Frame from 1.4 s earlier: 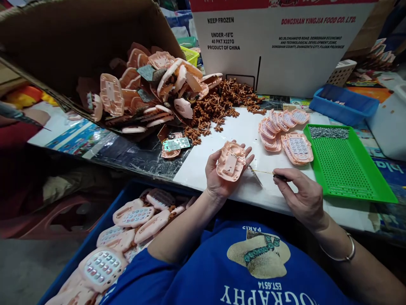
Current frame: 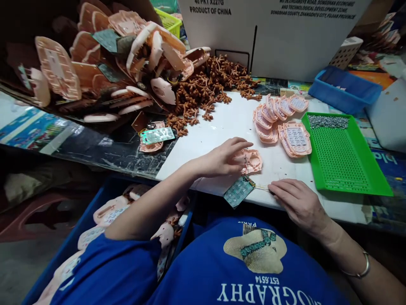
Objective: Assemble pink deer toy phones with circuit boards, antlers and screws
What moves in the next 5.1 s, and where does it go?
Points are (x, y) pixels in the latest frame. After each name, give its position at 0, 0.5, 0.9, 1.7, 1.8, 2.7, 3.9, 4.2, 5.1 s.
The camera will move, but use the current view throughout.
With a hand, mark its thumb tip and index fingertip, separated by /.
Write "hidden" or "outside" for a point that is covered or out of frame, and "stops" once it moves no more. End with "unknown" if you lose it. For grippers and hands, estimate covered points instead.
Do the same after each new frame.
pink toy phone back shell: (246, 161) (256, 180) (256, 179) (256, 179) (256, 179) (254, 175) (253, 167) (253, 167) (258, 168)
green circuit board with wired speaker: (239, 191) (252, 203) (253, 204) (252, 206) (252, 207) (249, 208) (288, 180) (294, 175) (287, 177)
left hand: (242, 168)/(256, 147) (247, 192)/(260, 165) (247, 192)/(258, 162) (248, 192)/(259, 163) (249, 192)/(259, 164) (246, 219)/(235, 227) (263, 181)/(263, 186) (268, 182)/(267, 181) (259, 175)/(258, 178)
right hand: (276, 195)/(268, 187) (273, 182)/(269, 176) (274, 183)/(270, 177) (269, 180)/(274, 187) (270, 181)/(274, 186) (275, 183)/(270, 178) (282, 195)/(286, 168) (286, 176)/(292, 177) (280, 182)/(289, 177)

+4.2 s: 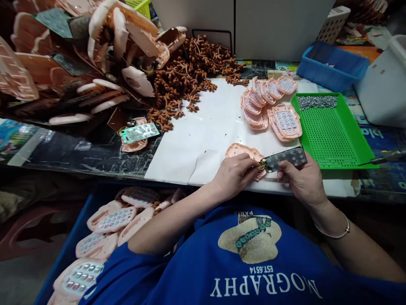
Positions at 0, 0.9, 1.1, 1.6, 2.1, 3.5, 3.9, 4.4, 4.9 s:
pink toy phone back shell: (244, 156) (249, 156) (249, 156) (250, 160) (252, 160) (254, 160) stops
green circuit board with wired speaker: (285, 159) (278, 161) (278, 172) (283, 154) (287, 164) (286, 174) (287, 172) (286, 172) (275, 189)
left hand: (260, 169)/(259, 168) (250, 163)/(250, 166) (252, 166)/(251, 169) (258, 169)/(257, 165) (252, 169)/(254, 171) (258, 168)/(257, 170) (259, 168)/(256, 171) (258, 170)/(258, 173) (251, 173)/(257, 176)
right hand: (277, 161)/(283, 161) (272, 167)/(280, 162) (272, 174)/(278, 170) (278, 157)/(280, 158) (280, 168)/(280, 166) (278, 175)/(276, 172) (279, 174)/(277, 171) (279, 174)/(276, 171) (276, 191)/(268, 188)

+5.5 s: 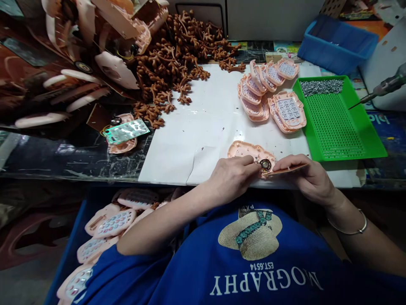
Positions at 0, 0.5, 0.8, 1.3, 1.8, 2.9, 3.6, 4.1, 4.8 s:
pink toy phone back shell: (252, 156) (250, 154) (251, 153) (250, 153) (249, 153) (255, 167) (248, 169) stops
green circuit board with wired speaker: (287, 170) (276, 152) (276, 154) (272, 153) (268, 152) (253, 162) (248, 168) stops
left hand: (258, 172)/(257, 173) (260, 172)/(256, 172) (261, 173)/(259, 172) (262, 173)/(260, 172) (261, 173)/(260, 172) (250, 179)/(256, 140) (252, 182)/(239, 140) stops
right hand: (286, 172)/(279, 170) (274, 156)/(279, 152) (276, 156)/(276, 152) (273, 154)/(273, 151) (271, 153)/(264, 139) (256, 159)/(248, 148) (257, 177)/(250, 164) stops

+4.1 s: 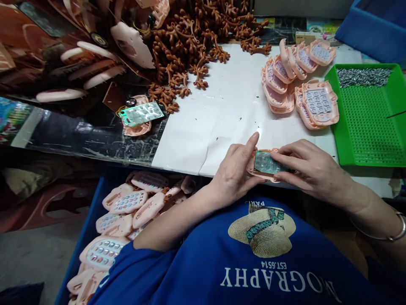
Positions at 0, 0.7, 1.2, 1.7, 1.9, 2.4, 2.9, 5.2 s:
pink toy phone back shell: (268, 166) (267, 166) (274, 165) (279, 163) (277, 162) (308, 163) (306, 164) (311, 165)
green circuit board with wired speaker: (268, 164) (267, 164) (274, 165) (274, 160) (273, 160) (305, 162) (303, 162) (308, 164)
left hand: (268, 179)/(261, 132) (268, 179)/(260, 132) (272, 186)/(277, 164) (266, 176)/(277, 168) (266, 175)/(279, 167) (295, 172)/(304, 170) (293, 172)/(303, 170) (307, 176)/(301, 172)

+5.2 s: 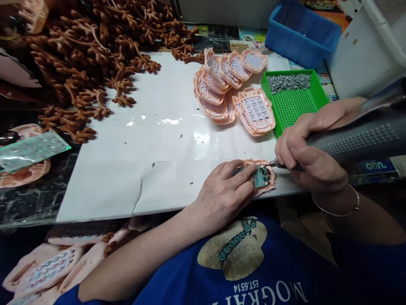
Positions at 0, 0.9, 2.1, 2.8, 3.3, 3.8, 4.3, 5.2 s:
pink toy phone back shell: (260, 177) (252, 176) (248, 180) (245, 182) (250, 180) (229, 179) (244, 174) (219, 182)
green circuit board with wired speaker: (258, 176) (248, 173) (245, 177) (242, 181) (248, 178) (227, 177) (242, 167) (218, 180)
left hand: (258, 189)/(252, 186) (242, 189)/(255, 180) (240, 195)/(244, 181) (240, 196)/(244, 181) (235, 198)/(241, 178) (220, 201)/(222, 172) (249, 190)/(250, 173) (150, 73)/(153, 76)
right hand: (287, 150)/(306, 129) (365, 108)/(391, 92) (237, 215)/(257, 166) unknown

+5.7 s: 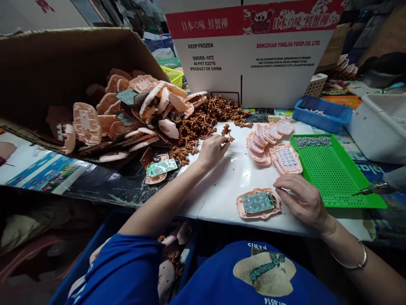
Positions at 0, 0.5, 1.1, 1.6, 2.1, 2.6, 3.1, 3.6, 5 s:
pink toy phone back shell: (259, 203) (259, 203) (267, 204) (267, 206) (268, 202) (268, 202) (271, 203) (271, 202) (260, 194)
green circuit board with wired speaker: (258, 202) (258, 202) (265, 202) (266, 204) (265, 201) (266, 202) (268, 202) (268, 202) (257, 192)
brown plastic antlers: (228, 140) (235, 158) (276, 182) (294, 200) (282, 195) (279, 194) (283, 197) (283, 198) (278, 184)
brown plastic antlers: (226, 130) (243, 172) stops
left hand: (230, 144)/(230, 143) (229, 161)/(228, 163) (266, 200)/(272, 194) (272, 205)/(283, 194) (269, 215)/(272, 189) (269, 215)/(273, 187) (270, 216)/(272, 184) (270, 215)/(271, 182) (269, 213)/(256, 173)
right hand: (279, 190)/(274, 188) (282, 195)/(278, 194) (291, 187)/(288, 181) (289, 200)/(289, 201) (283, 203)/(283, 199) (283, 200)/(284, 198) (278, 189)/(275, 186) (277, 189)/(275, 187) (278, 202)/(276, 188)

